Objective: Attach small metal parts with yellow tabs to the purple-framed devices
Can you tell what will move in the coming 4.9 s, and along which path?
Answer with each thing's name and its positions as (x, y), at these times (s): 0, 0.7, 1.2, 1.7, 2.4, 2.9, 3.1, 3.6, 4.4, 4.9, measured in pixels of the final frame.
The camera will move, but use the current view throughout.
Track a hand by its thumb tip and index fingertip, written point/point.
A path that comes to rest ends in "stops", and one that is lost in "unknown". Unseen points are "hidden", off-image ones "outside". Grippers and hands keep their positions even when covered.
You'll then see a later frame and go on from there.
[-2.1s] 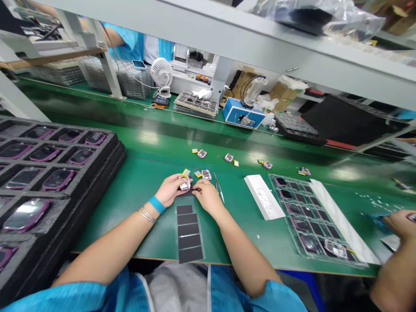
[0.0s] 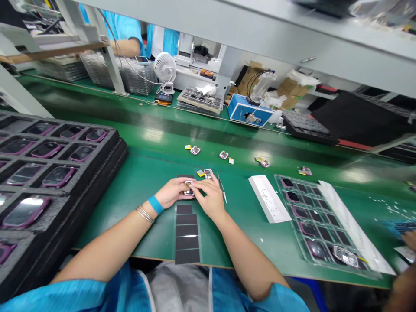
purple-framed device with yellow tab: (188, 189) (191, 185) (11, 110) (10, 115) (8, 123) stops
purple-framed device with yellow tab: (195, 150) (195, 150) (186, 151) (187, 150) (189, 186) (188, 180) (190, 180) stops
left hand: (193, 189)/(196, 182) (194, 189)/(197, 182) (58, 119)/(47, 102) (32, 113)/(8, 114) (190, 184)/(197, 177) (191, 191)/(192, 175) (191, 190)/(193, 174) (192, 187)/(192, 172) (195, 184)/(192, 172) (191, 184)/(193, 174)
right hand: (193, 186)/(190, 186) (188, 191)/(192, 175) (186, 153)/(190, 144) (186, 153)/(186, 146) (192, 192)/(193, 185) (191, 186)/(190, 187) (190, 186)/(190, 186) (188, 185)/(191, 185) (202, 182)/(201, 183) (223, 174)/(220, 173)

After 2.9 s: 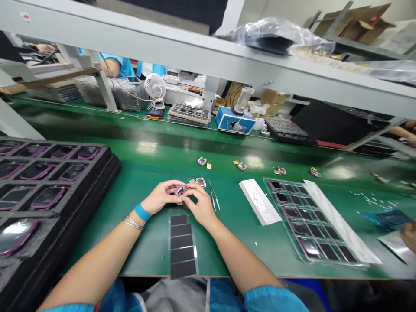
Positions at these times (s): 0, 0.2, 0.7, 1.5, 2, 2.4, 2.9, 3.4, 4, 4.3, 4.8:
purple-framed device with yellow tab: (179, 191) (181, 190) (184, 190) (186, 191) (182, 192) (182, 191) (177, 186) (186, 199) (174, 194) stops
left hand: (182, 201)/(183, 185) (183, 200)/(184, 184) (184, 197)/(183, 182) (185, 194)/(183, 182) (181, 194)/(184, 184) (184, 198)/(184, 184) (179, 187)/(178, 179) (186, 196)/(189, 189) (178, 188)/(178, 186) (179, 188)/(179, 186) (182, 191)/(182, 187)
right hand: (183, 196)/(182, 197) (182, 196)/(182, 196) (180, 195)/(183, 195) (192, 191)/(192, 193) (212, 182)/(210, 181) (189, 192)/(188, 192) (181, 198)/(184, 191) (192, 190)/(187, 186) (185, 199)/(183, 199) (184, 200)/(182, 200) (185, 196)/(187, 198)

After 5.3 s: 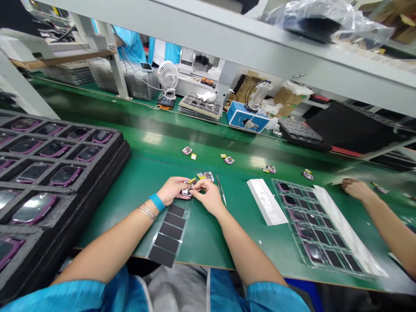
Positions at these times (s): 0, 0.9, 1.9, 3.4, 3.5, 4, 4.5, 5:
purple-framed device with yellow tab: (187, 191) (188, 189) (190, 182) (195, 166) (200, 177) (191, 182) stops
purple-framed device with yellow tab: (187, 151) (187, 151) (187, 151) (194, 166) (202, 179) (199, 184) (195, 183) (196, 181)
left hand: (195, 186)/(195, 183) (191, 187)/(195, 182) (193, 179)/(193, 173) unknown
right hand: (190, 191)/(195, 189) (194, 187)/(192, 188) (190, 186)/(196, 172) (189, 170)/(193, 156) (193, 182)/(198, 167) (205, 184)/(206, 178) (195, 189)/(194, 188) (214, 186)/(210, 186)

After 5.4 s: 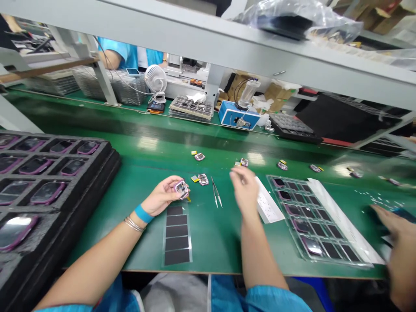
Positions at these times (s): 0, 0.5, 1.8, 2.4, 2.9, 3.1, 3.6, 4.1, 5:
purple-framed device with yellow tab: (182, 189) (183, 191) (186, 201) (176, 193) (168, 188) (169, 187) (171, 188) (175, 195) (178, 195)
purple-framed device with yellow tab: (182, 189) (183, 191) (186, 201) (175, 193) (167, 189) (168, 187) (169, 188) (174, 195) (177, 195)
left hand: (182, 195)/(182, 181) (185, 201)/(184, 184) (186, 202)/(189, 192) (182, 190)/(182, 186) (172, 182)/(170, 181) (171, 182)/(170, 180) (175, 183)/(173, 181) (181, 189)/(179, 187) (182, 194)/(184, 187)
right hand: (234, 177)/(231, 177) (191, 192)/(188, 194) (193, 192)/(188, 185) (180, 182)/(180, 175) (179, 192)/(176, 194) (178, 190)/(176, 192) (180, 190)/(183, 191) (177, 193)/(182, 190) (182, 188)/(179, 187)

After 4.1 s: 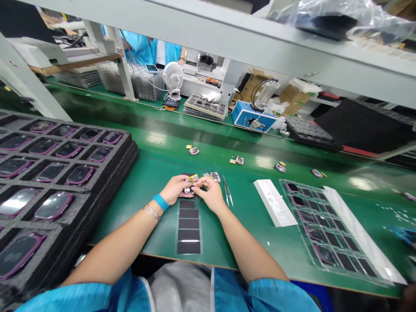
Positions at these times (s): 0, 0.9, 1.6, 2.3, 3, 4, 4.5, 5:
purple-framed device with yellow tab: (189, 189) (192, 189) (194, 181) outside hidden hidden hidden hidden
purple-framed device with yellow tab: (189, 189) (192, 189) (194, 181) outside hidden hidden hidden hidden
purple-framed device with yellow tab: (194, 151) (194, 151) (194, 151) (177, 151) (204, 190) (207, 188) (207, 186) (205, 190)
left hand: (196, 184)/(193, 182) (196, 189)/(198, 183) (200, 184)/(201, 175) outside (113, 222)/(125, 204) (199, 196)/(198, 179) (197, 190)/(196, 177) (198, 194)/(199, 180)
right hand: (192, 188)/(196, 185) (198, 183)/(195, 182) (195, 187)/(195, 173) (175, 153)/(179, 148) (202, 191)/(203, 181) (199, 192)/(201, 192) (266, 178)/(262, 178) (203, 189)/(203, 189)

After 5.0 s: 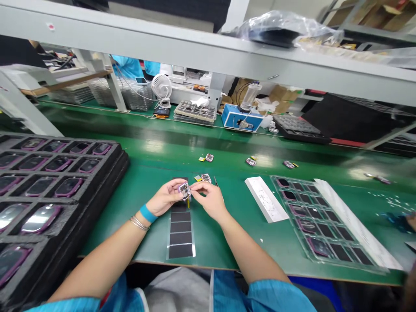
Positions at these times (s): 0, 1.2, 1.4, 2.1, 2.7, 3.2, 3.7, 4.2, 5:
purple-framed device with yellow tab: (185, 191) (184, 188) (186, 194) (170, 187) (167, 185) (168, 187) (175, 193) (176, 193) (181, 196)
left hand: (185, 196)/(187, 182) (183, 191)/(186, 181) (186, 195)/(190, 185) (176, 183)/(177, 182) (172, 181)/(173, 178) (174, 181)/(175, 180) (184, 189)/(185, 186) (183, 188)/(184, 185) (185, 194)/(187, 188)
right hand: (190, 191)/(190, 191) (196, 188)/(197, 183) (194, 189)/(192, 184) (183, 181)/(178, 180) (179, 190)/(177, 191) (182, 191)/(181, 193) (179, 194)/(185, 191) (180, 194)/(181, 194) (182, 188)/(179, 188)

